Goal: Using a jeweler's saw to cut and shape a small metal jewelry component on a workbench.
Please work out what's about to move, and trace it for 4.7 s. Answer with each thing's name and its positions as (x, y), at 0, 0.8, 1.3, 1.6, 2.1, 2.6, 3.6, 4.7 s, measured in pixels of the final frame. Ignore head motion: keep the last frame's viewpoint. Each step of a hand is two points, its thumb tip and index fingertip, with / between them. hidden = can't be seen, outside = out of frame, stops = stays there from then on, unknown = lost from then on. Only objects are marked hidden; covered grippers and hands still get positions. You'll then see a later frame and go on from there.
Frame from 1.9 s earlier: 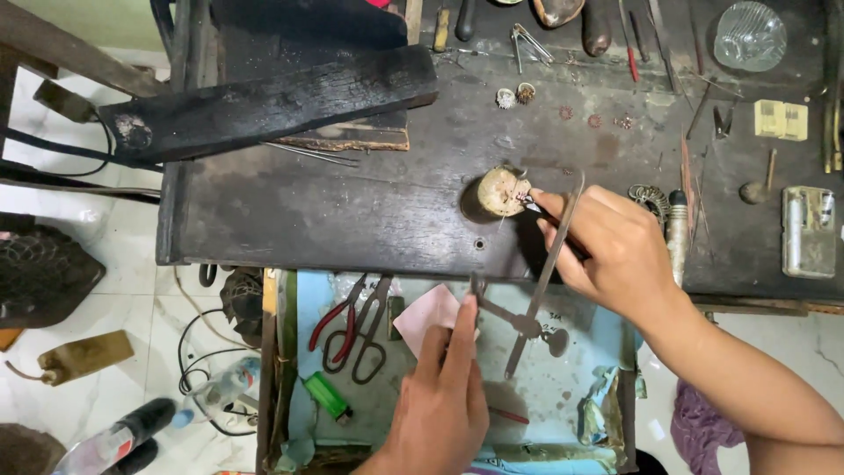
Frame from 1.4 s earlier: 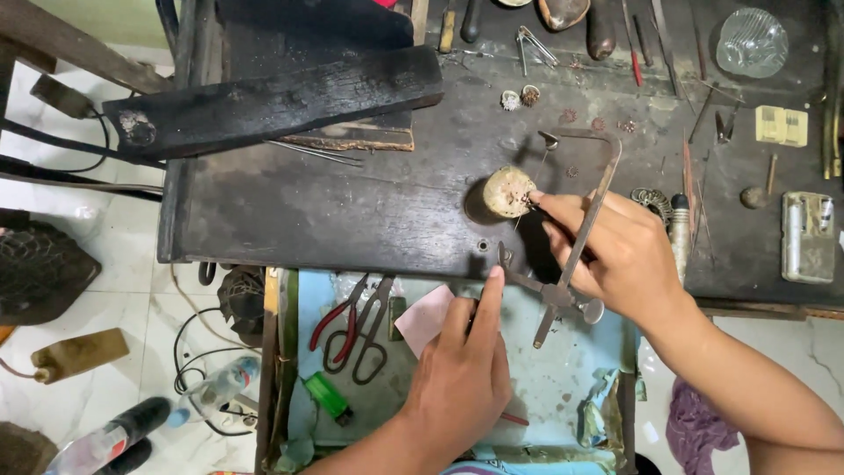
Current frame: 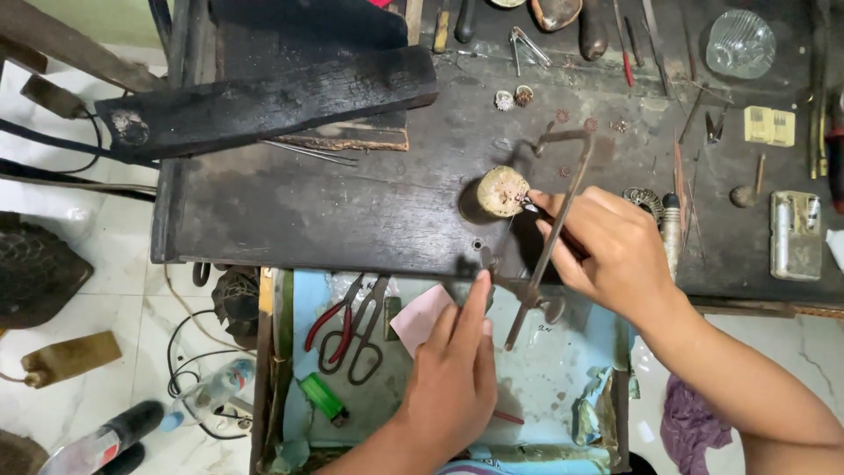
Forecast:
jeweler's saw: (541, 267) (441, 250) (439, 239) (438, 240) (438, 251) (326, 203) (313, 232) (332, 223)
small dark-handled pliers: (549, 220) (552, 224) (548, 224) (549, 224) (549, 225) (586, 298) (529, 336) (530, 330)
small metal jewelry component: (518, 198) (519, 200) (519, 200) (519, 201) (519, 200) (545, 273) (487, 318) (486, 316)
left hand: (488, 332)/(482, 274) (471, 334)/(474, 294) (474, 317)/(475, 272) (471, 322)/(470, 274) (466, 335)/(473, 298) (474, 320)/(446, 282) (479, 327)/(441, 286) (472, 316)/(446, 284)
right hand: (541, 223)/(535, 196) (541, 223)/(538, 201) (540, 224)/(536, 200) (541, 223)/(538, 201) (543, 224)/(540, 201) (571, 300)/(560, 268) (521, 344)/(506, 316) (518, 338)/(502, 314)

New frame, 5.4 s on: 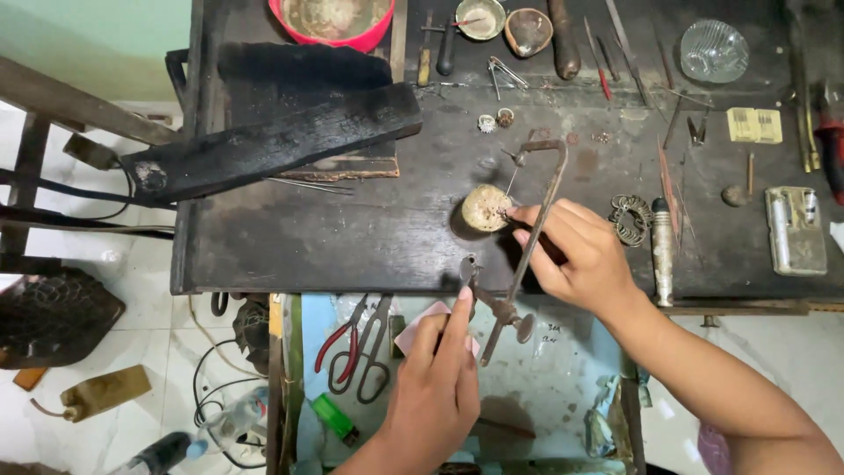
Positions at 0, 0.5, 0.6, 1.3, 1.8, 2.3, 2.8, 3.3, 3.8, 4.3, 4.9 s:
jeweler's saw: (517, 280) (536, 258) (538, 257) (544, 253) (542, 259) (540, 258) (537, 280) (538, 286) (550, 260) (534, 293) (540, 271)
small dark-handled pliers: (541, 237) (525, 229) (525, 229) (522, 228) (521, 229) (521, 230) (526, 228) stops
left hand: (471, 348)/(465, 294) (478, 328)/(478, 277) (481, 328)/(481, 277) (486, 331)/(484, 270) (483, 340)/(480, 291) (481, 336)/(478, 289) (481, 361)/(479, 296) (483, 363)/(479, 299) (485, 332)/(486, 273) (476, 365)/(473, 310) (477, 340)/(478, 287)

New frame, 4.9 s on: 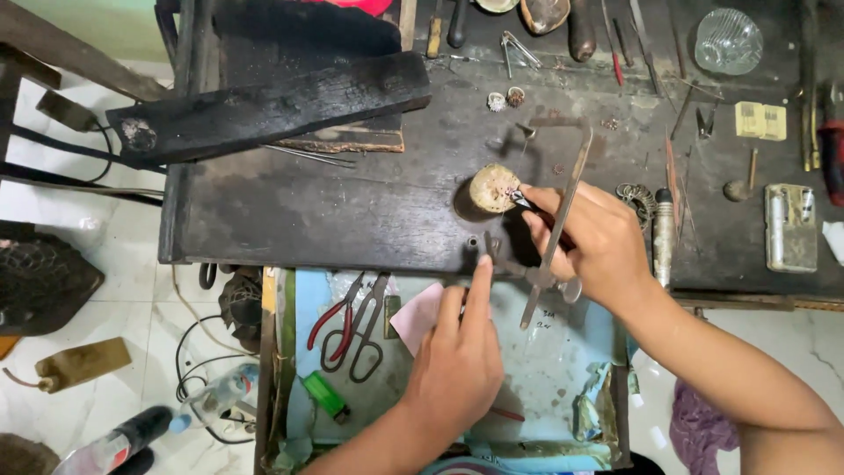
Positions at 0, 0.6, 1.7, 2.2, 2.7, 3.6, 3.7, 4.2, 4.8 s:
jeweler's saw: (547, 257) (551, 258) (520, 269) (452, 253) (432, 248) (430, 246) (429, 251) (316, 220) (316, 228)
small dark-handled pliers: (539, 214) (540, 216) (537, 215) (536, 216) (536, 215) (537, 216) (537, 215) (575, 233) (536, 330)
small metal jewelry component: (510, 193) (511, 194) (510, 195) (509, 193) (509, 195) (509, 196) (509, 195) (536, 205) (503, 311)
left hand: (480, 325)/(484, 271) (482, 322)/(486, 265) (483, 333)/(474, 278) (478, 326)/(469, 283) (469, 326)/(471, 285) (466, 328)/(466, 285) (467, 333)/(471, 293) (350, 293)/(360, 309) (487, 313)/(495, 301)
right hand: (527, 217)/(528, 196) (528, 213)/(527, 195) (529, 213)/(526, 194) (526, 214)/(527, 194) (526, 216)/(528, 197) (527, 216)/(529, 196) (528, 216)/(527, 197) (561, 224)/(561, 202) (530, 336)/(521, 308)

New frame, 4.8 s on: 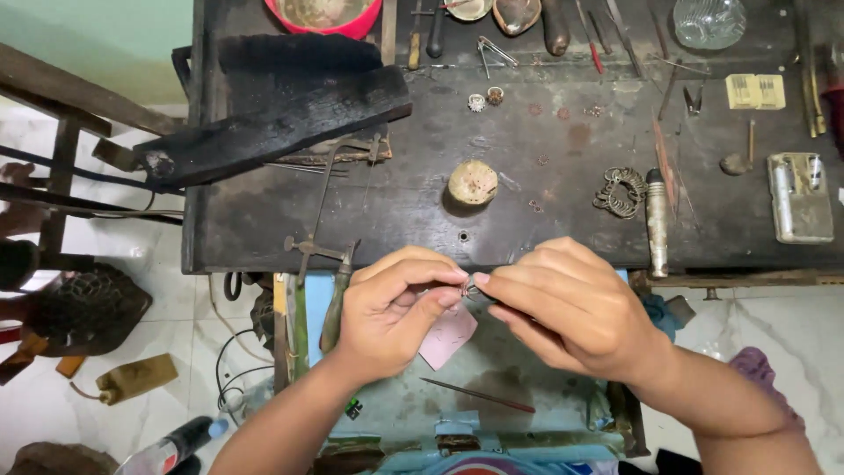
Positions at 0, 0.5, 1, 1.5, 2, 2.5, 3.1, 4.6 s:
jeweler's saw: (314, 231) (314, 231) (314, 231) (314, 231) (314, 231) (314, 231) (314, 231) (511, 250)
small dark-handled pliers: (498, 302) (492, 310) (517, 311) (516, 320) (519, 321) (509, 316) (497, 308) (511, 199)
small metal jewelry component: (468, 288) (462, 299) (470, 306) (480, 318) (482, 319) (473, 301) (466, 300) (485, 183)
left hand: (455, 290)/(462, 279) (452, 290)/(459, 288) (469, 312)/(466, 307) (486, 328)/(472, 321) (485, 326)/(473, 322) (461, 308)/(465, 304) (454, 295)/(461, 292) (447, 304)/(445, 260)
right hand: (494, 308)/(484, 283) (478, 311)/(473, 290) (493, 316)/(500, 283) (488, 319)/(496, 291) (490, 321)/(500, 290) (488, 307)/(487, 294) (481, 299)/(478, 299) (504, 194)/(497, 184)

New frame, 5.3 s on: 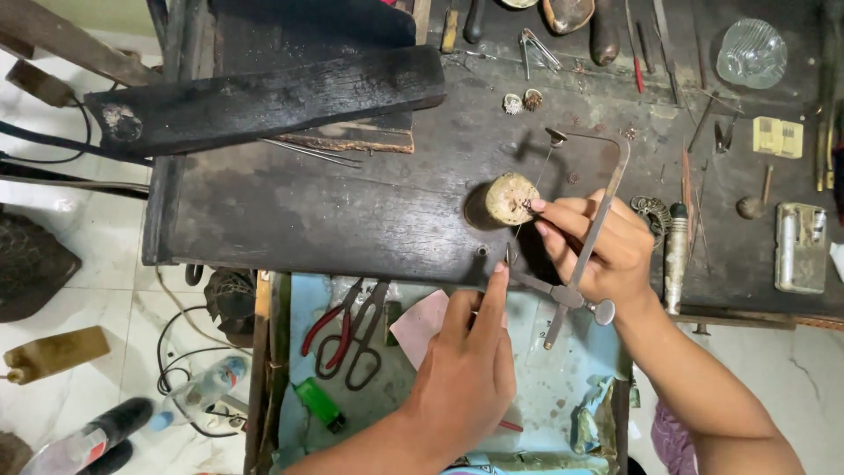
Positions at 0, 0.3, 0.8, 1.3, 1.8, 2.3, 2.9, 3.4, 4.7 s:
jeweler's saw: (578, 272) (577, 270) (567, 297) (568, 300) (567, 297) (532, 293) (449, 260) (456, 246) (340, 222)
small dark-handled pliers: (551, 224) (551, 223) (550, 225) (549, 224) (550, 224) (555, 227) (556, 231) (555, 229) (632, 294)
small metal jewelry component: (527, 205) (527, 204) (526, 204) (525, 204) (522, 203) (526, 204) (525, 209) (524, 205) (590, 263)
left hand: (502, 331)/(501, 271) (504, 328)/(502, 270) (487, 356)/(491, 299) (488, 362)/(490, 302) (487, 357)/(490, 299) (480, 350)/(482, 295) (476, 335)/(482, 295) (483, 327)/(489, 286) (385, 300)/(377, 274)
right hand: (546, 222)/(539, 208) (545, 219)/(539, 207) (542, 222)/(538, 209) (541, 222)/(539, 211) (541, 220)/(537, 207) (539, 219)/(537, 208) (538, 219)/(537, 208) (537, 220)/(536, 209) (613, 275)/(624, 258)

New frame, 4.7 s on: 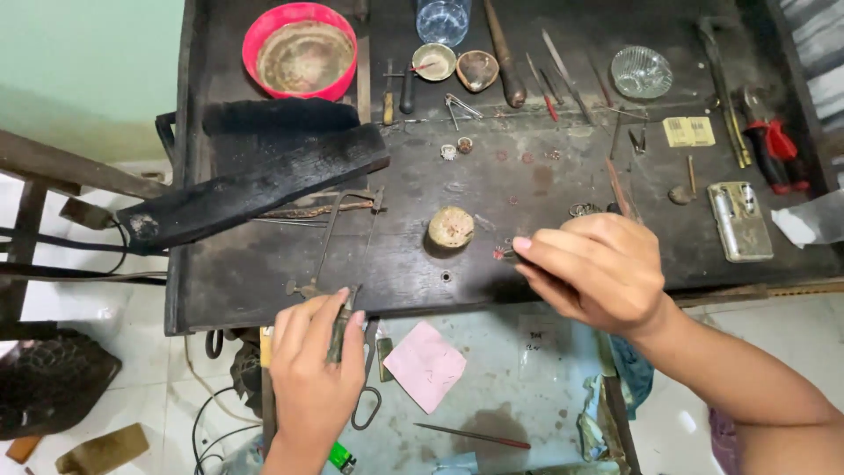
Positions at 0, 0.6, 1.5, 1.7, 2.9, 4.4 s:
small dark-handled pliers: (537, 270) (545, 317) hidden hidden (467, 381) (686, 212)
small metal jewelry component: (500, 252) (518, 312) (473, 325) (474, 327) hidden hidden
left hand: (356, 315)/(346, 294) (509, 322)/(508, 311) (493, 336)/(457, 333) (489, 334)/(459, 328) (474, 329)/(475, 315) (434, 361)/(437, 349)
right hand: (520, 258)/(524, 243) (538, 323)/(538, 294) (448, 347)/(427, 347) (448, 345)/(421, 340) (469, 399)/(453, 395) (672, 212)/(689, 190)

